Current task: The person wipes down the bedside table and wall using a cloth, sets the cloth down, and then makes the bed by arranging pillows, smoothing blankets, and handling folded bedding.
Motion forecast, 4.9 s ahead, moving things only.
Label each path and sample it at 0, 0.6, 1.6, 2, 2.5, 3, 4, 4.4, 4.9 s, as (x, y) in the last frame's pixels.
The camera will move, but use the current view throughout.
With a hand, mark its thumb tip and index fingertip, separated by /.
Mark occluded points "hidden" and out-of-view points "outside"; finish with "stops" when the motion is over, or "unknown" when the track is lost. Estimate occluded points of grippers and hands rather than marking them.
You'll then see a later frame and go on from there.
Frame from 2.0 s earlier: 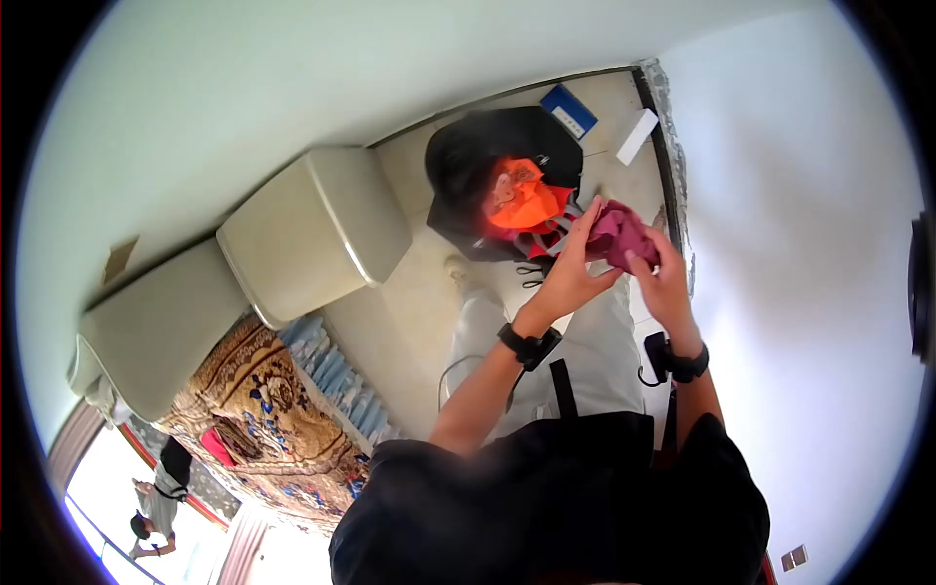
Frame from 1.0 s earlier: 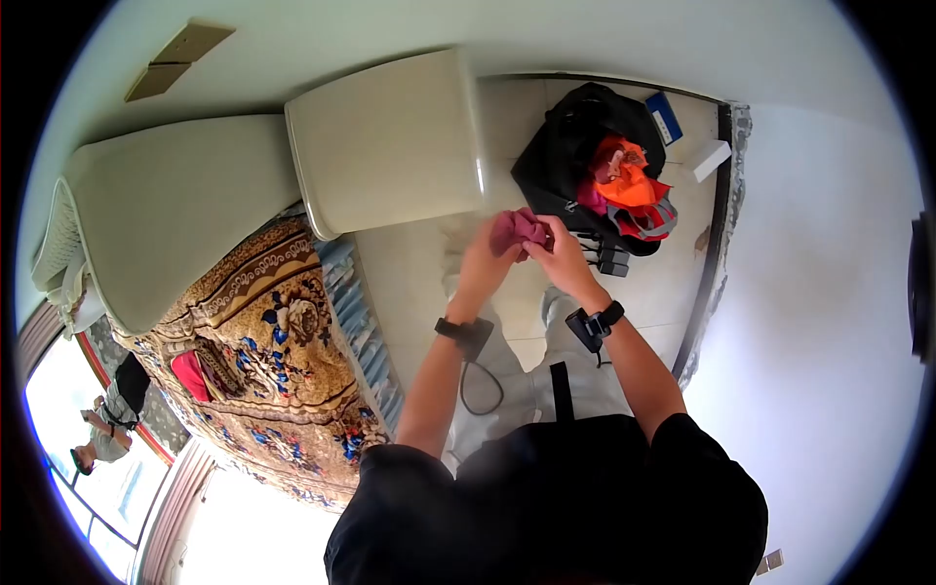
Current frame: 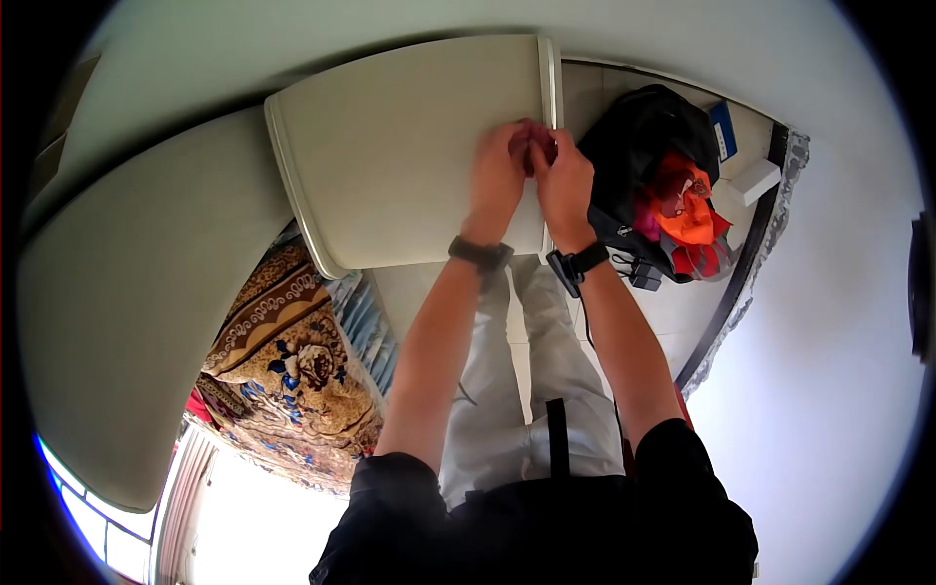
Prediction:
magenta cleaning cloth: (532, 145) (531, 142) (512, 141) (518, 226) (399, 202) (455, 109) (435, 301) (337, 469) outside
left hand: (520, 144)/(522, 128) (519, 148)/(519, 128) (506, 149)/(496, 127) (510, 229)/(512, 212) (398, 215)/(385, 199) (445, 123)/(440, 108) (428, 296)/(427, 286) (343, 462)/(331, 431) outside
right hand: (536, 142)/(547, 138) (534, 142)/(545, 135) (519, 153)/(528, 128) (530, 231)/(532, 225) (413, 217)/(411, 189) (463, 121)/(471, 101) (445, 302)/(444, 284) (337, 512)/(325, 473) outside

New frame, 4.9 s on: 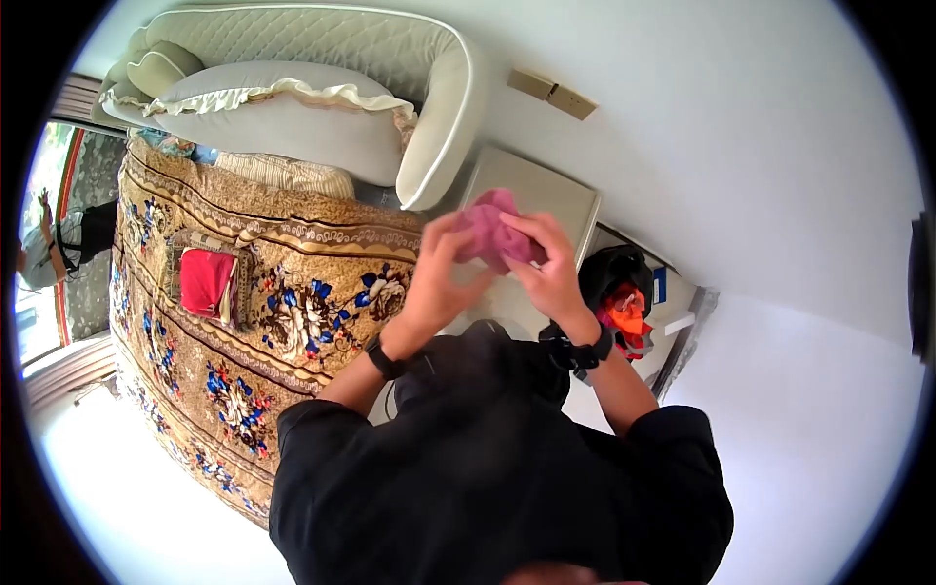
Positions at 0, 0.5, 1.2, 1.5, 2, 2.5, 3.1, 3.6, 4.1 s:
magenta cleaning cloth: (494, 231) (431, 168) (454, 167) (478, 93) (460, 119) (425, 199) (446, 306) (462, 304) (452, 255)
left hand: (489, 269)/(476, 231) (421, 180)/(421, 149) (431, 167)/(443, 136) (462, 91)/(468, 67) (454, 123)/(455, 100) (417, 208)/(410, 190) (441, 313)/(437, 296) (456, 309)/(454, 294) (446, 257)/(445, 246)
right hand: (512, 255)/(507, 219) (418, 175)/(431, 148) (453, 170)/(464, 157) (478, 91)/(485, 86) (460, 118)/(476, 110) (426, 204)/(444, 188) (447, 309)/(453, 300) (464, 307)/(470, 296) (453, 263)/(460, 248)

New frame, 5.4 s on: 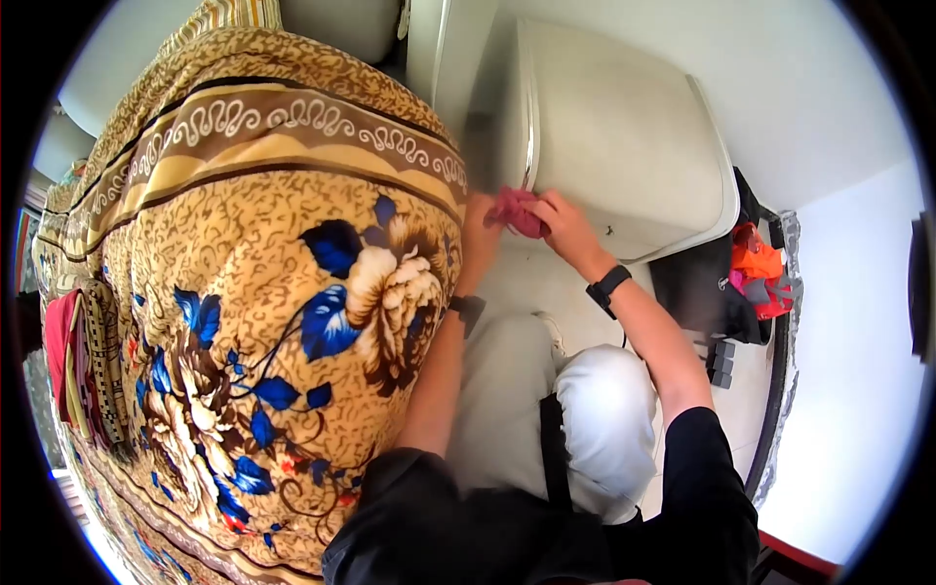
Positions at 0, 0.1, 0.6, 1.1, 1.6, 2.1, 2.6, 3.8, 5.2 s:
magenta cleaning cloth: (518, 212) (511, 218) (527, 208) (510, 235) (574, 237) (576, 229) (538, 245) (545, 233) (627, 252)
left hand: (504, 212)/(501, 205) (500, 219)/(498, 213) (511, 208)/(509, 195) (495, 235)/(494, 228) (560, 244)/(564, 226) (556, 235)/(561, 215) (530, 250)/(527, 236) (539, 241)/(537, 220) (613, 258)/(620, 246)
right hand: (543, 222)/(527, 205) (541, 231)/(521, 214) (535, 216)/(534, 198) (515, 245)/(515, 227) (570, 241)/(578, 234) (571, 229)/(581, 220) (538, 248)/(543, 237) (543, 236)/(552, 226) (620, 253)/(626, 248)

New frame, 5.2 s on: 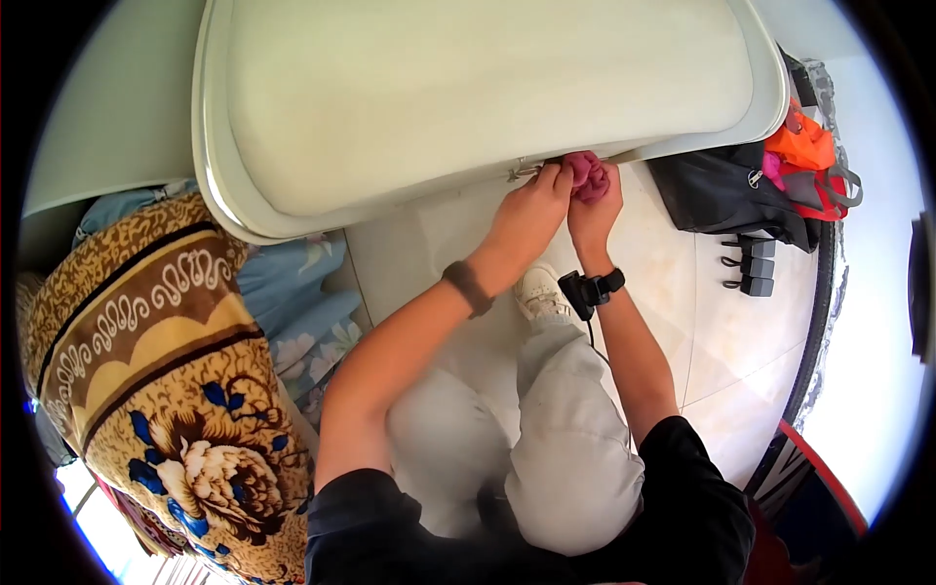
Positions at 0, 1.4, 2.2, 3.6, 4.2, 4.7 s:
magenta cleaning cloth: (584, 174) (646, 164) (548, 181) (485, 5) hidden hidden
left hand: (557, 195)/(564, 171) (608, 185)/(623, 157) (526, 198)/(530, 172) (449, 48)/outside unknown
right hand: (574, 173)/(584, 163) (624, 156)/(647, 158) (539, 172)/(544, 162) (541, 62)/outside unknown

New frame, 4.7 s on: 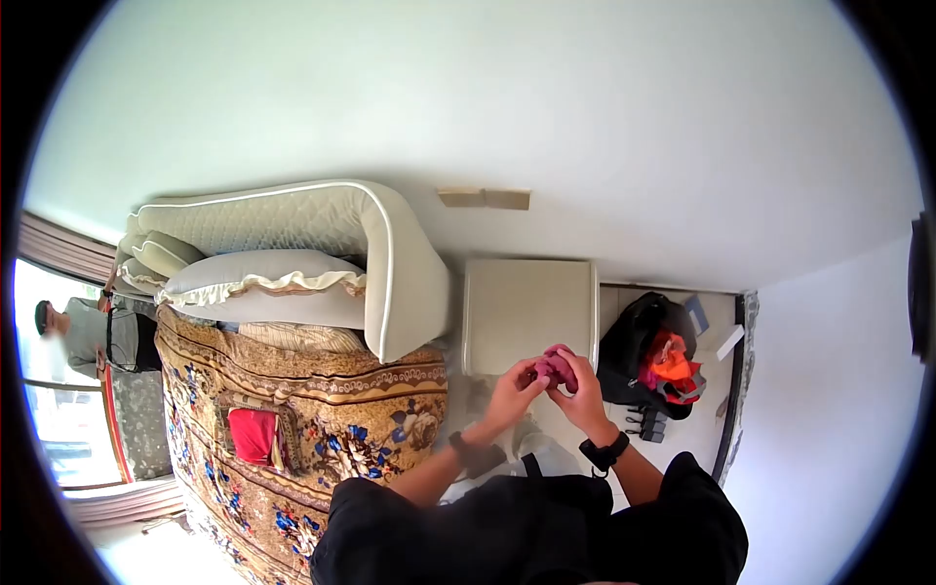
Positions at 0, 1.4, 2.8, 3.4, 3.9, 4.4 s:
magenta cleaning cloth: (557, 369) (541, 48) (469, 53) (465, 59) (636, 61) (465, 93)
left hand: (546, 380)/(545, 360) (521, 50)/(504, 50) (446, 56)/(437, 64) (445, 61)/(435, 68) (622, 53)/(602, 56) (448, 99)/(448, 105)
right hand: (549, 387)/(560, 352) (519, 56)/(554, 51) (456, 66)/(492, 53) (458, 68)/(489, 51) (626, 64)/(654, 67) (463, 103)/(481, 86)

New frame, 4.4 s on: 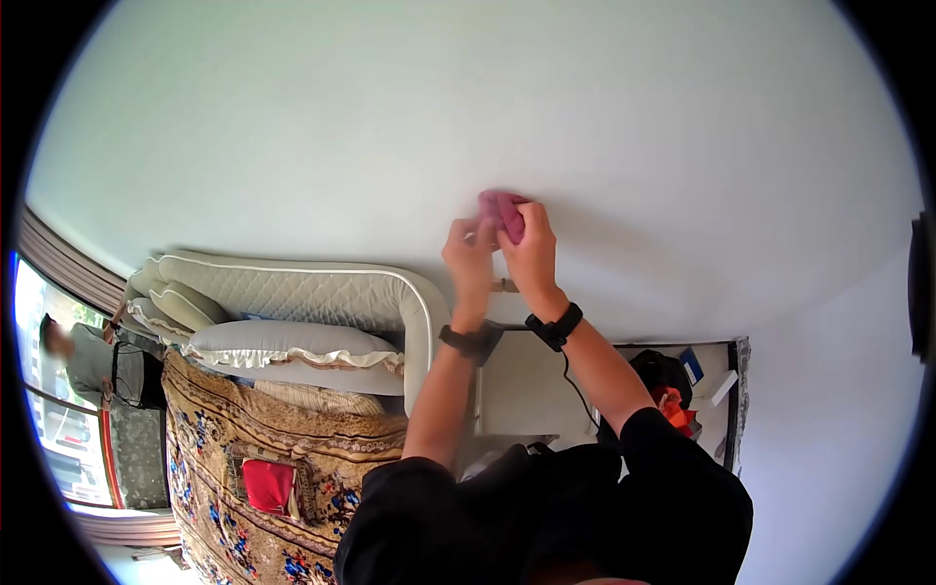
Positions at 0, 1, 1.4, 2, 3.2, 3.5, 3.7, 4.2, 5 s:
magenta cleaning cloth: (502, 214) (686, 181) (649, 239) (640, 226) (660, 213) (617, 186) (530, 176) (487, 386) (423, 331)
left hand: (487, 218)/(486, 221) (677, 175)/(660, 176) (641, 238)/(629, 245) (627, 226)/(615, 230) (652, 210)/(637, 212) (606, 184)/(594, 192) (517, 184)/(514, 199) (484, 396)/(471, 363) (417, 335)/(413, 326)
right hand: (501, 224)/(516, 211) (685, 187)/(696, 180) (647, 243)/(656, 237) (636, 230)/(647, 223) (661, 216)/(670, 212) (620, 191)/(627, 180) (541, 189)/(546, 179) (488, 400)/(490, 375) (424, 342)/(424, 323)

